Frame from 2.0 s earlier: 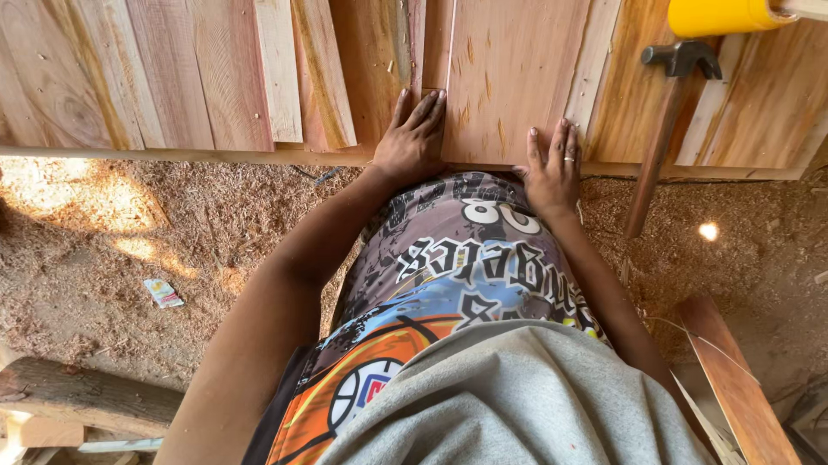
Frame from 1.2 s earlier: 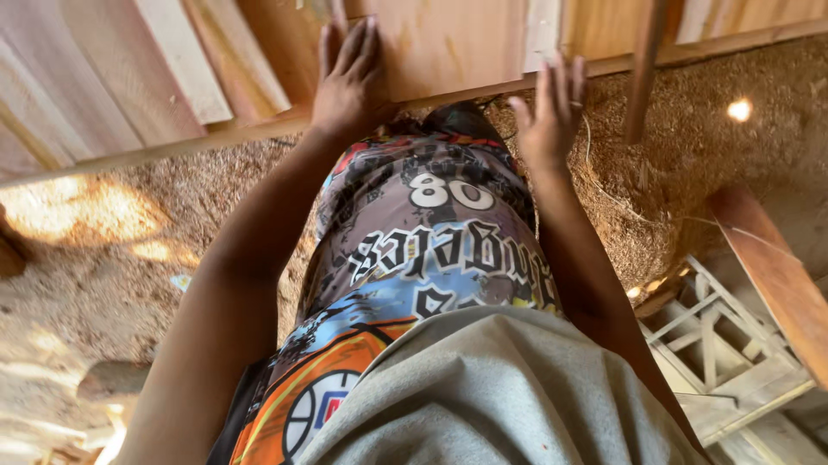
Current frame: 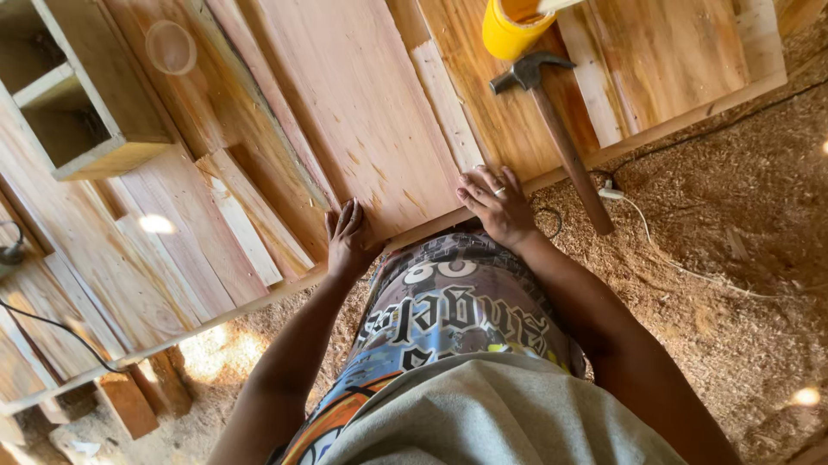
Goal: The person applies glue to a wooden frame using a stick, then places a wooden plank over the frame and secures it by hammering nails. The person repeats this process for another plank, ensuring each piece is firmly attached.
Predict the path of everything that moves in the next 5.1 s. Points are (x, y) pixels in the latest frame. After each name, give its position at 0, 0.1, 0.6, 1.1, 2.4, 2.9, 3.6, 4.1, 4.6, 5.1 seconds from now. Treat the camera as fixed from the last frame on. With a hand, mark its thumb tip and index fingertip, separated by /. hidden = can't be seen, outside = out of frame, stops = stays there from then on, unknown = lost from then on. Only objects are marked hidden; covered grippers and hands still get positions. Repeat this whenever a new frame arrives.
wide pale wooden plank: (352, 103) (350, 95) (372, 134) (395, 184) (362, 137) (269, 147) (143, 295) (198, 277) (154, 279) (154, 279)
yellow glue jar: (515, 26) (515, 26) (515, 26) (515, 26) (515, 26) (515, 26) (515, 26) (515, 26) (532, 16) (385, 210)
flat wooden glue stick: (559, 5) (559, 5) (559, 5) (559, 5) (559, 5) (559, 5) (559, 5) (559, 5) outside (431, 178)
left hand: (383, 243)/(363, 207) (383, 245)/(362, 210) (394, 243)/(373, 210) (383, 228)/(377, 211) (367, 182)/(386, 207) (334, 235)/(346, 249) (255, 333)/(276, 331) (244, 325)/(251, 339) (377, 180)/(350, 153) (414, 240)/(360, 183)
right hand: (469, 199)/(458, 192) (465, 199)/(457, 192) (456, 224)/(454, 217) (484, 196)/(490, 183) (474, 143)/(468, 155) (406, 185)/(429, 194) (265, 276)/(285, 259) (519, 98)/(578, 63) (535, 32)/outside (498, 170)/(486, 83)

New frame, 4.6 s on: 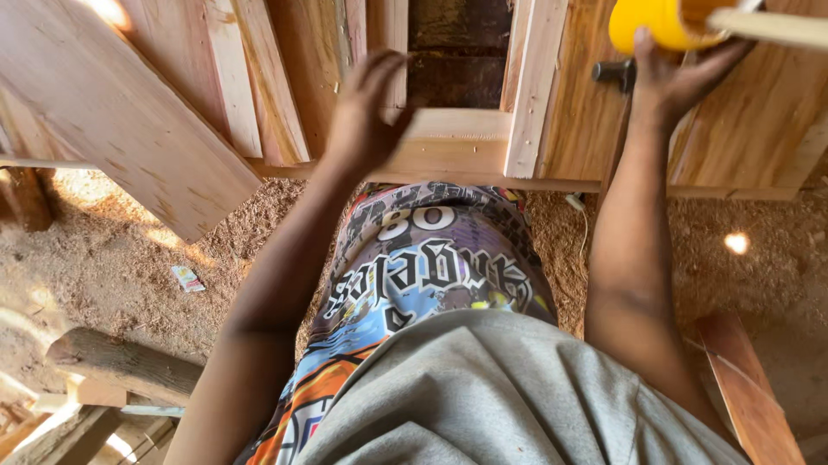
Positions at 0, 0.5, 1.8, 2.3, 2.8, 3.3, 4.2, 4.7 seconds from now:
yellow glue jar: (666, 23) (419, 139) (389, 190) (353, 166) (320, 134) (330, 142) (332, 122) (318, 115)
flat wooden glue stick: (770, 27) (495, 137) (404, 233) (407, 220) (463, 185) (428, 187) (451, 199) (464, 164)
left hand: (417, 104)/(403, 59) (424, 185)/(403, 101) (375, 211)/(396, 156) (363, 192)/(363, 119) (344, 172)/(321, 89) (357, 168)/(335, 93) (363, 144)/(330, 70) (353, 146)/(316, 72)
right hand: (644, 35)/(774, 3) (574, 172)/(596, 72) (418, 275)/(419, 278) (418, 260)/(417, 251) (468, 223)/(468, 218) (445, 226)/(443, 228) (468, 238)/(454, 238) (482, 202)/(476, 211)

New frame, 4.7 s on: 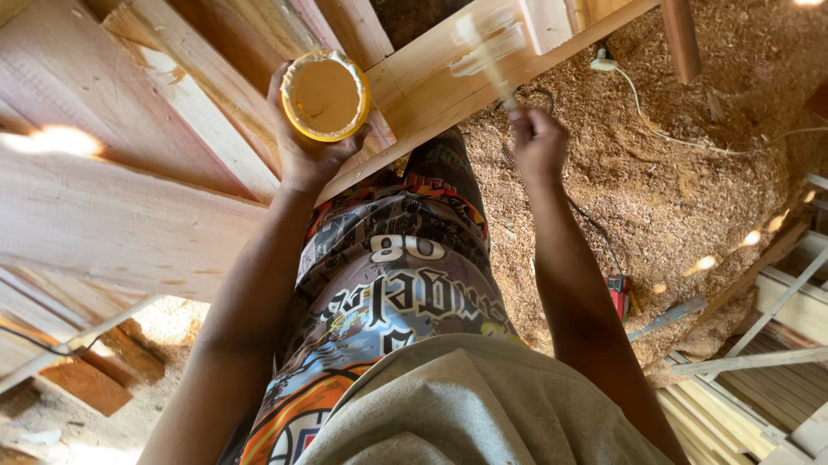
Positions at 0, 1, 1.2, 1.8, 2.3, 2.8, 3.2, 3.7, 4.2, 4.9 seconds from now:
yellow glue jar: (325, 97) (329, 99) (327, 99) (333, 94) (424, 128) (351, 82) (315, 91) (313, 92) (322, 94) (325, 96)
flat wooden glue stick: (492, 67) (449, 81) (461, 76) (455, 103) (461, 147) (485, 120) (533, 66) (461, 107) (469, 107) (529, 80)
left hand: (368, 126)/(290, 70) (373, 122)/(296, 66) (369, 123)/(293, 67) (374, 118)/(299, 59) (422, 150)/(440, 103) (383, 109)/(314, 45) (353, 119)/(277, 61) (359, 123)/(280, 63) (364, 123)/(283, 63) (367, 131)/(290, 66)
right hand: (522, 107)/(520, 121) (467, 124)/(479, 134) (477, 118)/(487, 127) (486, 142)/(490, 149) (450, 154)/(464, 171) (525, 156)/(514, 169) (546, 118)/(541, 127) (489, 147)/(492, 153) (485, 152)/(494, 159) (531, 134)/(536, 141)

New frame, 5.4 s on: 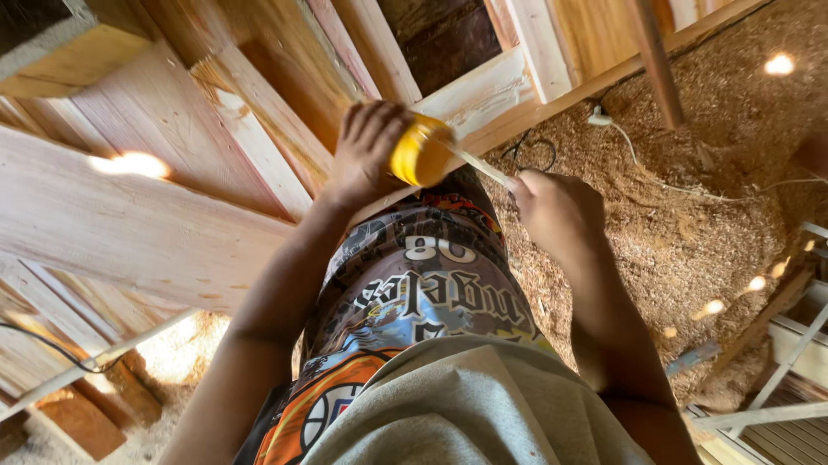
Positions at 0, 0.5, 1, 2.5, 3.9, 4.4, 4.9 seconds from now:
yellow glue jar: (414, 149) (403, 90) (310, 63) (354, 40) (308, 55) (405, 70) (334, 12)
flat wooden glue stick: (481, 165) (490, 140) (512, 20) (476, 77) (536, 73) (463, 102) (457, 66)
left hand: (416, 171)/(408, 119) (410, 124)/(374, 52) (353, 90)/(276, 41) (388, 76)/(316, 4) (350, 82)/(271, 32) (412, 99)/(412, 39) (370, 47)/outside
right hand: (510, 183)/(519, 197) (536, 165)/(527, 181) (531, 68)/(532, 69) (523, 103)/(513, 119) (540, 118)/(550, 124) (476, 111)/(490, 126) (504, 77)/(498, 100)

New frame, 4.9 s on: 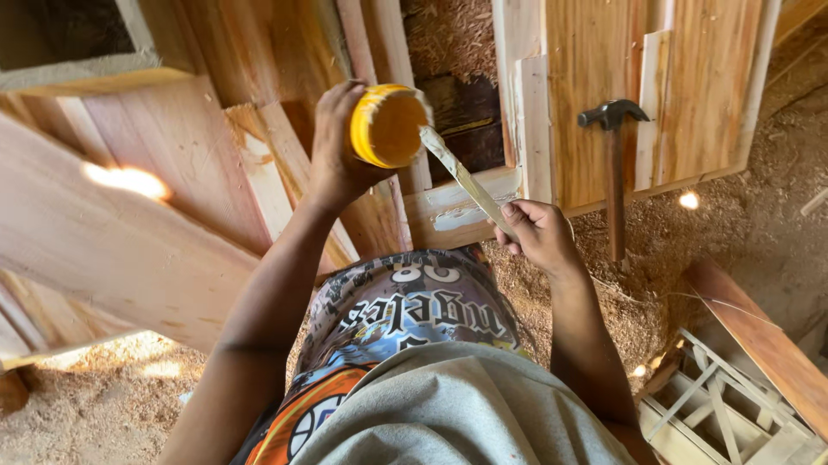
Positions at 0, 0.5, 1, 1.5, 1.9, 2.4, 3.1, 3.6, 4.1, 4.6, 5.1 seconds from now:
yellow glue jar: (386, 127) (309, 77) (306, 89) (306, 86) (309, 85) (311, 87) (313, 91) (316, 95) (317, 97) (385, 93) (343, 56)
flat wooden glue stick: (468, 183) (516, 97) (511, 99) (505, 63) (502, 43) (500, 25) outside hidden hidden hidden (451, 108)
left hand: (405, 155)/(360, 90) (345, 99)/(275, 46) (347, 111)/(281, 58) (343, 112)/(270, 51) (347, 117)/(272, 53) (352, 114)/(278, 50) (355, 119)/(277, 51) (354, 123)/(280, 58) (352, 121)/(285, 62) (393, 128)/(382, 64) (365, 84)/(301, 17)
right hand: (505, 208)/(494, 220) (517, 141)/(513, 145) (507, 140)/(510, 145) (502, 104)/(507, 113) (496, 74)/(504, 85) (493, 49)/(499, 56) outside outside outside (454, 116)/(463, 131) (492, 125)/(489, 148)

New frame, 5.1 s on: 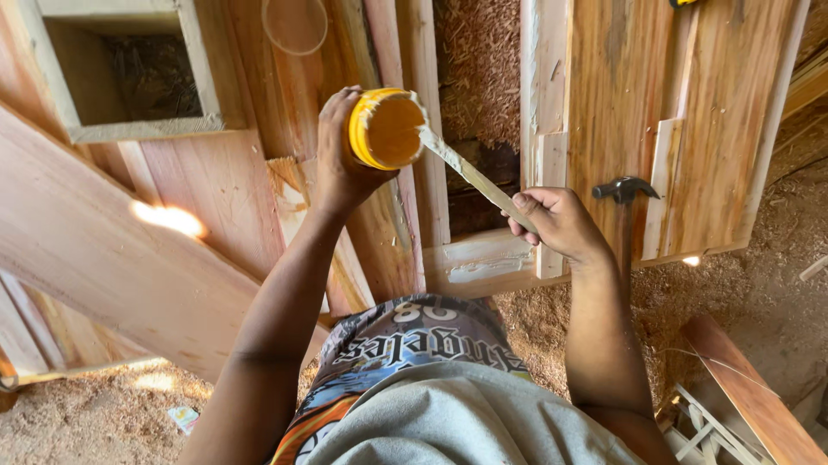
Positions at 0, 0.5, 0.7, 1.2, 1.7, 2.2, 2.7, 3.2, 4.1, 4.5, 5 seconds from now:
yellow glue jar: (384, 129) (336, 22) (336, 27) (342, 28) (344, 28) (352, 39) (339, 60) (365, 31) (378, 14) (358, 26) (361, 34)
flat wooden glue stick: (476, 178) (536, 16) (538, 5) outside outside outside outside outside (494, 49) outside outside
left hand: (400, 152)/(353, 98) (382, 52)/outside (384, 52)/outside (387, 47)/(302, 3) (386, 46)/(308, 2) (385, 60)/(315, 17) (376, 72)/(324, 30) (386, 50)/(319, 14) (400, 51)/(331, 4) (387, 50)/(314, 7) (391, 57)/(317, 13)
right hand: (513, 199)/(508, 217) (535, 45)/(530, 43) (533, 25)/(529, 34) outside/(522, 8) outside outside outside outside (538, 71)/(534, 82) outside outside

